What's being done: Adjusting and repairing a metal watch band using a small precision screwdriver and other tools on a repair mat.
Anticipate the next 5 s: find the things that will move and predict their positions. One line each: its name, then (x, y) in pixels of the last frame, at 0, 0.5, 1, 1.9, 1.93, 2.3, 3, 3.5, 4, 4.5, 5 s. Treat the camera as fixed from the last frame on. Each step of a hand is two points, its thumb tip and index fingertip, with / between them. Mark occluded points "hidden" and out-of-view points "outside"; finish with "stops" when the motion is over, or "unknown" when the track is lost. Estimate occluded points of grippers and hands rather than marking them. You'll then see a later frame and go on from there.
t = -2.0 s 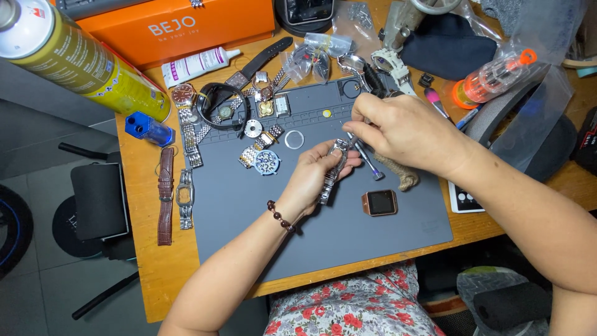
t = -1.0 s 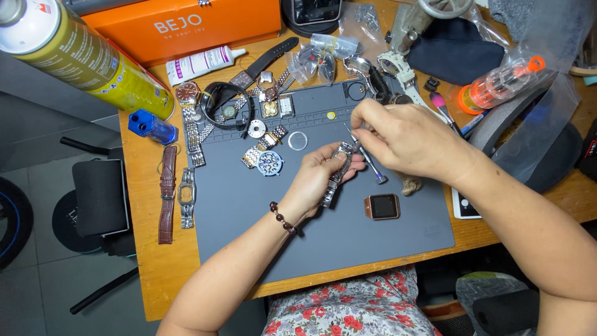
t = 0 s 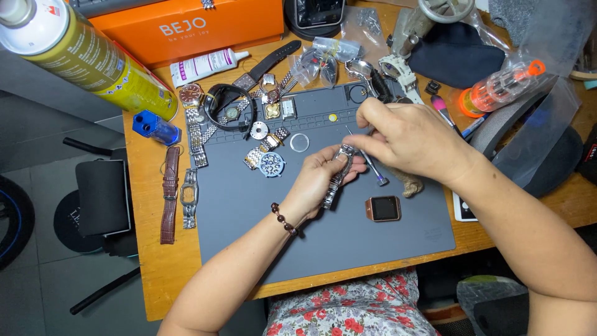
silver metal-band watch: (340, 174) (339, 173) (340, 173) (338, 173) (338, 174) (341, 171) (334, 169) (332, 166) (330, 167) (332, 167) (317, 173)
purple-capped precision screwdriver: (367, 132) (367, 133) (371, 131) (441, 118) (440, 120) (440, 122) outside (497, 143) (494, 133) (568, 137) (368, 187)
silver precision screwdriver with white cap: hidden hidden hidden hidden hidden hidden hidden hidden hidden (570, 143) (357, 190)
left hand: (341, 154)/(349, 147) (341, 154)/(348, 147) (341, 154)/(348, 148) (341, 154)/(354, 149) (342, 154)/(354, 148) (345, 153)/(356, 147) (347, 154)/(356, 145) (344, 151)/(349, 139) (341, 151)/(347, 139) (344, 151)/(349, 140) (341, 161)/(329, 149)
right hand: (357, 140)/(366, 125) (366, 125)/(365, 114) (368, 127)/(363, 114) (450, 108)/(461, 88) (450, 109)/(461, 90) (450, 111)/(458, 100) outside (511, 149)/(512, 151) (504, 147)/(512, 155) (570, 148)/(568, 156) (361, 206)/(359, 207)

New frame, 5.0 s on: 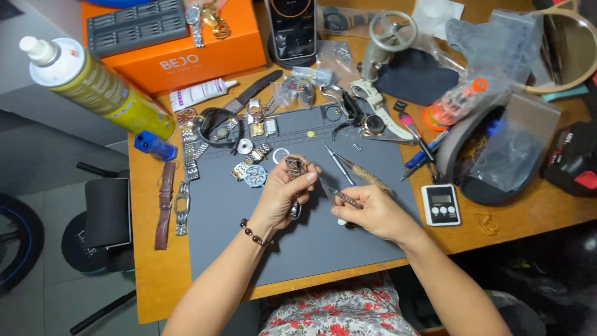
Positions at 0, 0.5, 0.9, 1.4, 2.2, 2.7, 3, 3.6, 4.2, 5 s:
silver metal-band watch: (295, 185) (294, 184) (293, 182) (293, 188) (300, 183) (304, 187) (304, 186) (307, 180) stops
purple-capped precision screwdriver: (348, 199) (346, 200) (356, 162) (364, 155) (364, 155) hidden hidden hidden hidden hidden
silver precision screwdriver with white cap: (333, 200) (331, 200) (321, 197) (321, 198) (347, 170) (322, 167) (322, 167) (309, 171) stops
left hand: (315, 173)/(305, 163) (314, 174)/(304, 162) (312, 170)/(303, 161) (304, 168)/(296, 166) (298, 167)/(306, 159) (299, 168)/(310, 168) (299, 167)/(310, 168) (302, 169)/(314, 172) stops
right hand: (337, 215)/(335, 215) (336, 213)/(331, 216) (360, 172)/(354, 163) (340, 178)/(316, 158) (343, 174)/(335, 166) (326, 168)/(327, 169) (325, 169)/(328, 170) (320, 166)/(327, 171) stops

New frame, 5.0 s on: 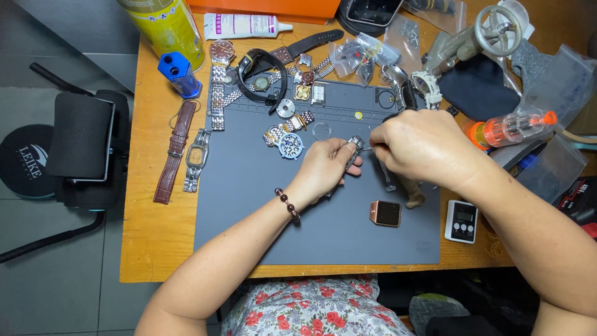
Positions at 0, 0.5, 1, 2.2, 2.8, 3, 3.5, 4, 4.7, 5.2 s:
silver metal-band watch: (350, 156) (350, 155) (349, 154) (347, 156) (343, 157) (342, 158) (343, 158) (348, 153) (340, 154) (337, 155)
left hand: (349, 144)/(354, 152) (348, 144)/(353, 152) (347, 145)/(353, 154) (346, 146)/(352, 156) (345, 145)/(350, 153) (346, 145)/(350, 153) (346, 144)/(350, 152) (349, 145)/(351, 149) (342, 146)/(343, 149) (341, 145)/(342, 149)
right hand: (384, 147)/(393, 155) (386, 148)/(389, 155) (378, 149)/(378, 157) (382, 151)/(382, 156) (374, 148)/(382, 151) (375, 142)/(388, 152) (377, 145)/(387, 151) (383, 147)/(390, 155) (382, 160)/(380, 164) (377, 157)/(377, 164)

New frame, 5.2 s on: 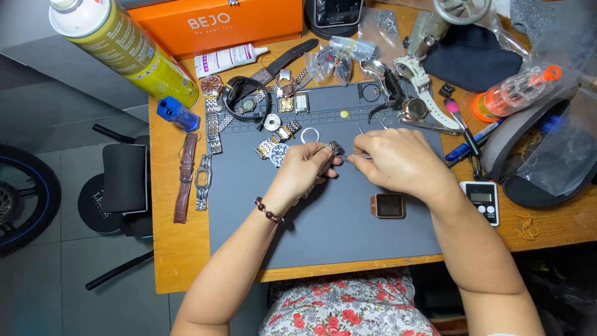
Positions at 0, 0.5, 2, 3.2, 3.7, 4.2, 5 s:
silver metal-band watch: (329, 159) (329, 158) (317, 165) (315, 166) (315, 164) (333, 172) (328, 161)
silver precision screwdriver with white cap: (359, 156) (353, 159) (343, 145) (342, 144) (359, 133) (362, 128) (348, 150)
left hand: (329, 149)/(335, 152) (329, 150)/(334, 151) (320, 142)/(329, 147) (316, 141)/(326, 146) (311, 139)/(324, 137) (336, 173)/(328, 141) (338, 167)/(313, 136)
right hand: (361, 155)/(365, 162) (364, 154)/(367, 161) (337, 150)/(334, 154) (329, 150)/(329, 148) (352, 138)/(346, 137) (357, 137)/(348, 126) (360, 154)/(349, 148)

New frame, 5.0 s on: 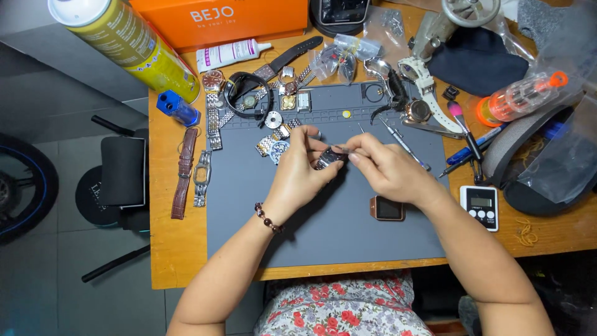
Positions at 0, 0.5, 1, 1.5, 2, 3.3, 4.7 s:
silver metal-band watch: (328, 160) (346, 153) (321, 161) (322, 162) (324, 157) (328, 155) (333, 152)
silver precision screwdriver with white cap: (349, 149) (382, 117) (374, 142) (347, 159) (338, 154) (344, 154) (353, 154)
left hand: (339, 166)/(314, 134) (324, 143)/(334, 141) (318, 140)/(333, 136) (317, 141)/(331, 135) (316, 144)/(330, 131) (320, 144)/(329, 128) (322, 144)/(325, 126)
right hand: (361, 154)/(350, 147) (388, 119)/(377, 114) (369, 144)/(358, 137) (346, 161)/(339, 154) (348, 158)/(343, 158) (354, 158)/(342, 161) (355, 156)/(347, 160)

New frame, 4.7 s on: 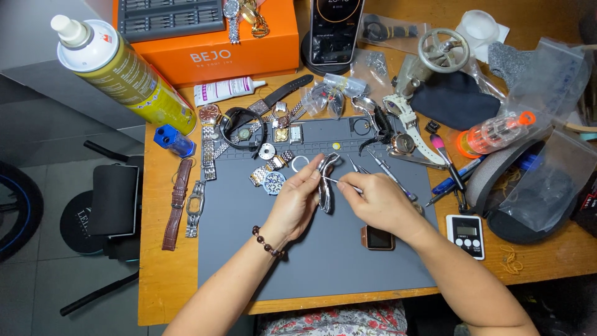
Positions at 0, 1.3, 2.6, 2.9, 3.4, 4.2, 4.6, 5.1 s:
silver precision screwdriver with white cap: (346, 185) (344, 189) (332, 191) (331, 190) (341, 192) stops
left hand: (316, 175)/(319, 157) (320, 170)/(333, 165) (309, 169)/(322, 165) stops
right hand: (348, 187)/(341, 190) (347, 191)/(340, 201) (337, 194)/(334, 191) (340, 194)/(338, 196) stops

